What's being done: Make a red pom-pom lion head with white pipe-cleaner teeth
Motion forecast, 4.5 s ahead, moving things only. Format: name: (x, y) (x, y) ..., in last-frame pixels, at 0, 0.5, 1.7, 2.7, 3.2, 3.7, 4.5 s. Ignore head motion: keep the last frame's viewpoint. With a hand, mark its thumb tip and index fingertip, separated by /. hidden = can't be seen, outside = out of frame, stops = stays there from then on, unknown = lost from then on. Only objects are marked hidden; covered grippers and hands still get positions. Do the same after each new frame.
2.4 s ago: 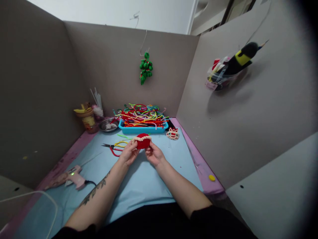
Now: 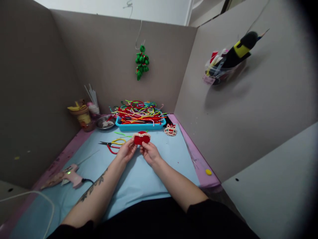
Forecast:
red lion head piece with white trim: (142, 138) (144, 139) (139, 146) (141, 146) (141, 147) (142, 147) (142, 140)
left hand: (134, 140)/(134, 137) (136, 141)/(134, 134) (136, 143)/(137, 134) (135, 149)/(142, 140) (135, 148)/(140, 139) (137, 148)/(141, 142) (136, 143)/(137, 133)
right hand: (141, 142)/(143, 142) (146, 140)/(145, 138) (139, 147)/(137, 146) (141, 144)/(140, 145) (140, 145)/(138, 146) (142, 144)/(141, 142) (145, 141)/(143, 138)

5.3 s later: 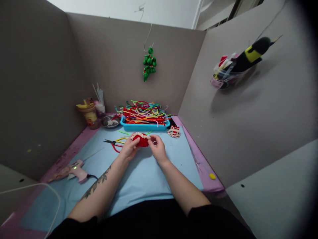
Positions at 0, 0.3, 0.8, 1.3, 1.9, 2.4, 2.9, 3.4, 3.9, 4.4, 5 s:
red lion head piece with white trim: (141, 139) (140, 141) (138, 143) (138, 143) (138, 143) (137, 142) (137, 142) (142, 144) stops
right hand: (149, 141)/(149, 138) (149, 141)/(148, 141) (144, 146)/(142, 145) (146, 144)/(145, 146) (146, 143)/(146, 144) (144, 145)/(144, 144) (146, 144)/(146, 143) (147, 145)/(147, 142) (149, 146)/(147, 145) (148, 143)/(146, 142) (149, 144)/(145, 140)

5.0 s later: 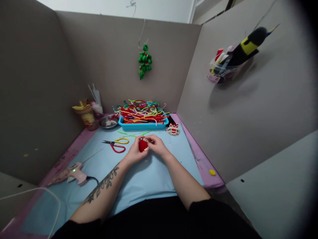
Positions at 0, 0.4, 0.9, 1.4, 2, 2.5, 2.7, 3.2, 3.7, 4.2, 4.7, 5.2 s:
red lion head piece with white trim: (143, 145) (140, 142) (140, 137) (146, 139) (146, 139) (145, 137) (144, 138) (142, 145) (141, 146) (143, 140) (146, 135) (143, 138)
left hand: (148, 151)/(144, 138) (138, 137)/(139, 134) (139, 140)/(136, 135) (138, 137)/(137, 134) (139, 139)/(139, 139) (137, 142)/(136, 131) (139, 142)/(136, 129) (145, 156)/(143, 134) (145, 153)/(146, 141) (145, 151)/(141, 132) (139, 139)/(140, 136) (133, 135)/(138, 135)
right hand: (148, 143)/(144, 139) (150, 136)/(149, 133) (146, 140)/(149, 134) (149, 139)/(152, 133) (147, 140)/(152, 133) (146, 143)/(151, 133) (146, 143)/(151, 133) (145, 142)/(150, 131) (144, 145)/(148, 132) (147, 141)/(152, 131) (146, 141)/(150, 135) (146, 141)/(147, 137)

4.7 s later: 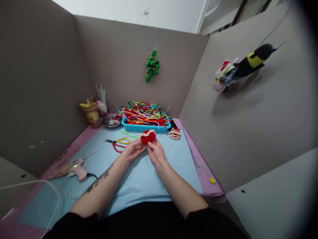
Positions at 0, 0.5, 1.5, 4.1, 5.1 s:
red lion head piece with white trim: (148, 137) (145, 140) (142, 140) (140, 139) (138, 136)
pink hot glue gun: (72, 169) (72, 169) (72, 169) (72, 153) (98, 148)
left hand: (141, 140)/(143, 138) (135, 135)/(140, 136) (135, 136)/(138, 135) (130, 136)/(134, 132) (130, 137)/(130, 129)
right hand: (148, 143)/(152, 137) (148, 143)/(149, 139) (148, 143)/(149, 137) (56, 167)/(73, 160) (80, 172)/(84, 171)

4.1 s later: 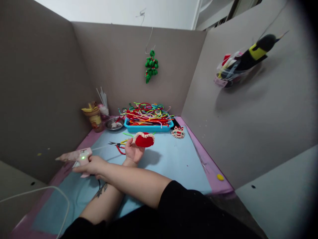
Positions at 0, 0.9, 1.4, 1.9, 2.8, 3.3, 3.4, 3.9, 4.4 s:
pink hot glue gun: (79, 157) (104, 152) (101, 158) (149, 137) (151, 140) stops
right hand: (64, 172)/(80, 164) (89, 177)/(93, 175) (88, 184)/(92, 181) (139, 145)/(138, 146) (145, 145)/(144, 146) stops

